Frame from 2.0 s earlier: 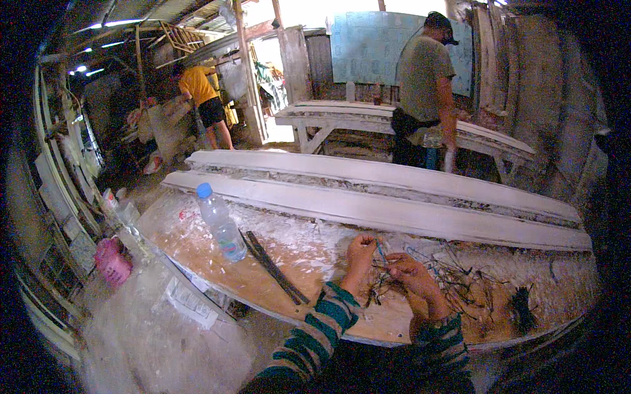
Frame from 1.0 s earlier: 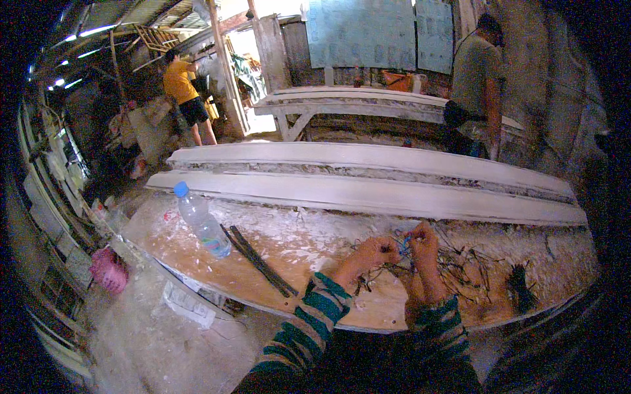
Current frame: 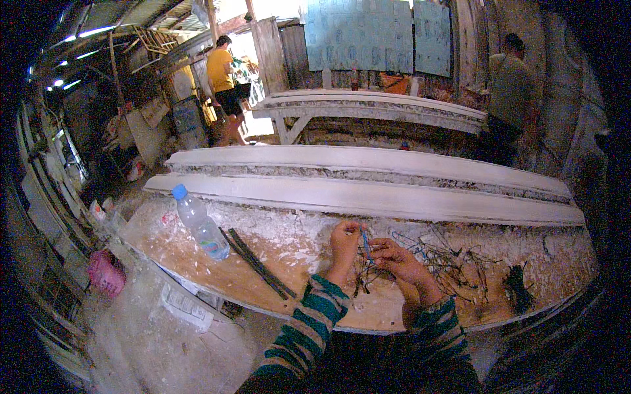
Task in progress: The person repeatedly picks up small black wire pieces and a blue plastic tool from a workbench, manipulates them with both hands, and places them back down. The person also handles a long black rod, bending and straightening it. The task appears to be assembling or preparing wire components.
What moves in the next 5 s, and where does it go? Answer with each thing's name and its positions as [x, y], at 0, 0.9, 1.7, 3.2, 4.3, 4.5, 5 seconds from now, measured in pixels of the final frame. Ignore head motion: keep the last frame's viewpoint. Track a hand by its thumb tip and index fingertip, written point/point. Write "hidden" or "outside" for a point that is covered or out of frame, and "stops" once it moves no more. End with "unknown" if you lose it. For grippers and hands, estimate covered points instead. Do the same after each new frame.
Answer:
thin blue plastic string: [366, 244] [405, 252] [378, 242] [381, 246] [405, 255] [400, 240] [389, 233]
left hand: [360, 227]/[358, 227] [400, 263]/[395, 263] [367, 230]/[364, 233] [379, 241]/[380, 239] [400, 257]/[397, 263] [391, 243]/[390, 245] [371, 226]/[369, 232]
right hand: [375, 263]/[372, 258] [409, 232]/[410, 228] [387, 248]/[390, 247] [383, 260]/[386, 257] [413, 236]/[409, 224] [414, 233]/[411, 225] [402, 231]/[401, 233]

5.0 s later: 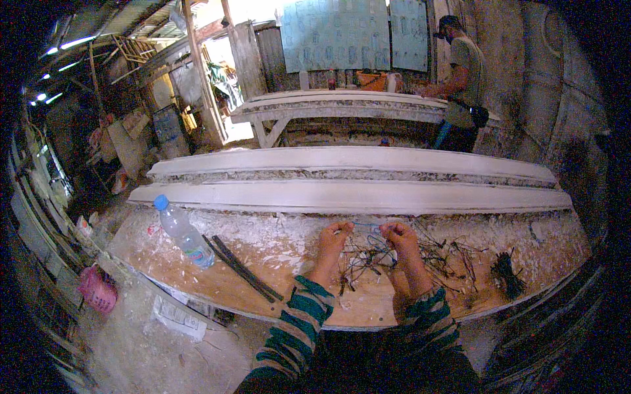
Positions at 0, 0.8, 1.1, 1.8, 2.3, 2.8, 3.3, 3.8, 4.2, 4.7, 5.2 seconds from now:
thin blue plastic string: [371, 230] [381, 222] [379, 228] [389, 238] [390, 241] [392, 242] [389, 237] [387, 240] [384, 236] [382, 236] hidden
long black strip: [246, 270] [246, 270] [246, 270] [246, 270] [246, 270] [246, 270] [246, 270] [244, 269] [243, 260] [265, 250] [361, 242]
left hand: [352, 225]/[351, 230] [347, 221]/[349, 226] [361, 228]/[361, 230] [379, 246]/[375, 250] [388, 258]/[381, 261] [391, 261]/[383, 262] [325, 310]/[327, 303] [247, 275]/[251, 269] [247, 266]/[249, 265] [268, 260]/[269, 257] [370, 255]/[375, 248]
right hand: [384, 227]/[383, 229] [413, 215]/[407, 223] [400, 218]/[396, 225] [405, 217]/[400, 225] [402, 220]/[398, 229] [403, 220]/[401, 229] [402, 217]/[400, 219] [403, 216]/[400, 220] [398, 218]/[398, 222] [395, 220]/[396, 224] [369, 240]/[364, 240]

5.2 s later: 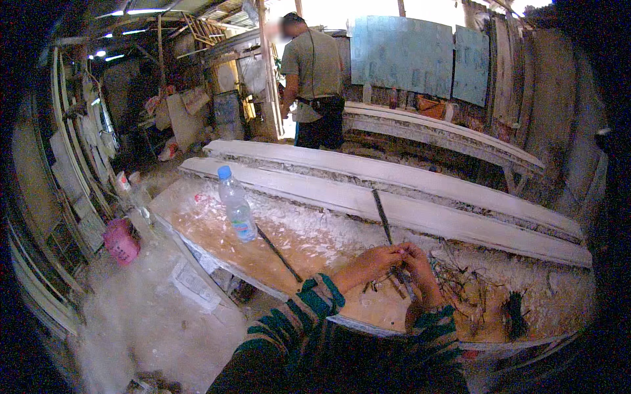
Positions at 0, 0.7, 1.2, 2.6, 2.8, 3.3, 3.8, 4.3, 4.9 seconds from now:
long black strip: [393, 248] [401, 239] [397, 239] [396, 239] [396, 238] [394, 242] [400, 242] [400, 237] [400, 234]
left hand: [399, 262]/[404, 257] [398, 240]/[396, 231] [400, 246]/[399, 244] [398, 245]/[397, 240] [398, 246]/[398, 240] [395, 248]/[397, 242] [398, 248]/[399, 243] [396, 244]/[398, 239] [395, 243]/[396, 236]

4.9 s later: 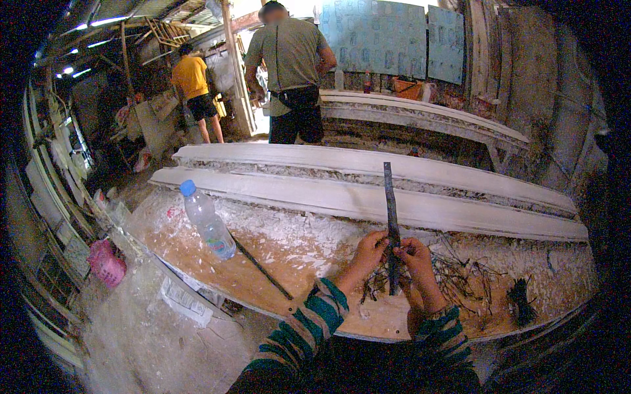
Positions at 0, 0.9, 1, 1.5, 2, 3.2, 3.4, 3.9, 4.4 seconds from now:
long black strip: [393, 232] [399, 233] [399, 233] [398, 229] [396, 236] [398, 247] stops
left hand: [389, 242]/[389, 233] [392, 246]/[393, 240] [392, 246]/[394, 240] [392, 245]/[391, 239] [390, 245]/[389, 248] stops

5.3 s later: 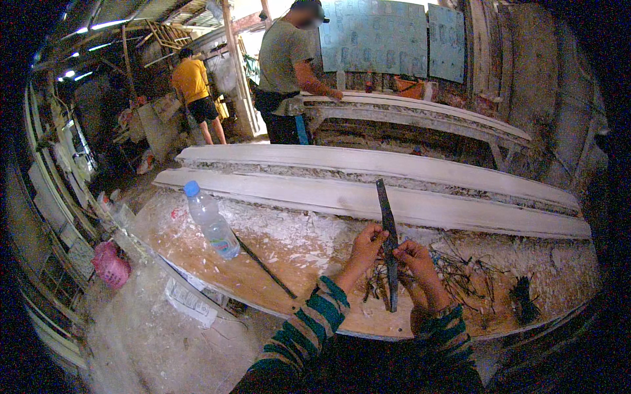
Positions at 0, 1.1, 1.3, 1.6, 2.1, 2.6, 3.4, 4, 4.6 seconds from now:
long black strip: [390, 244] [399, 238] [397, 239] [400, 241] [397, 239] [398, 241] [398, 245] [398, 239] [318, 212]
left hand: [388, 232]/[384, 233] [394, 240]/[391, 243] [394, 240]/[392, 240] [396, 243]/[394, 243] [393, 241]/[391, 244] [397, 245]/[396, 245] [396, 250]/[395, 248] [395, 245]/[397, 245] [298, 209]/[305, 208]

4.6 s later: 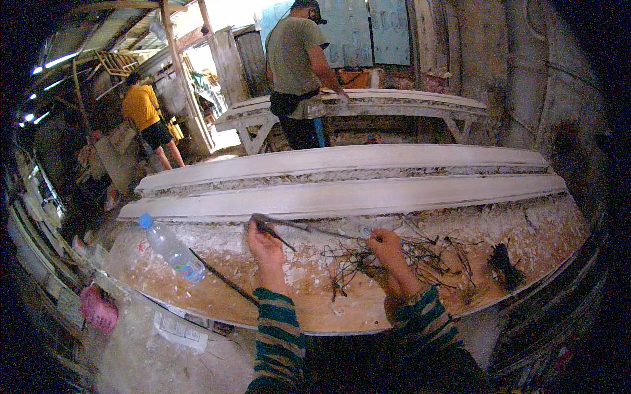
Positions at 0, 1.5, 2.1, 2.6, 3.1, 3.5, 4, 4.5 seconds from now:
long black strip: [271, 221] [355, 236] [355, 238] [358, 238] [284, 222] [246, 227] [337, 229] [354, 239]
left hand: [252, 221]/[258, 219] [354, 246]/[351, 239] [353, 243]/[351, 240] [355, 243]/[355, 241] [266, 217]/[271, 219] [242, 223]/[249, 226] [338, 234]/[336, 233] [352, 244]/[349, 243]
right hand: [369, 241]/[373, 244] [358, 240]/[359, 242] [361, 246]/[363, 246] [362, 243]/[366, 242] [363, 252]/[368, 252] [366, 249]/[373, 247] [365, 237]/[368, 237] [358, 245]/[359, 246]

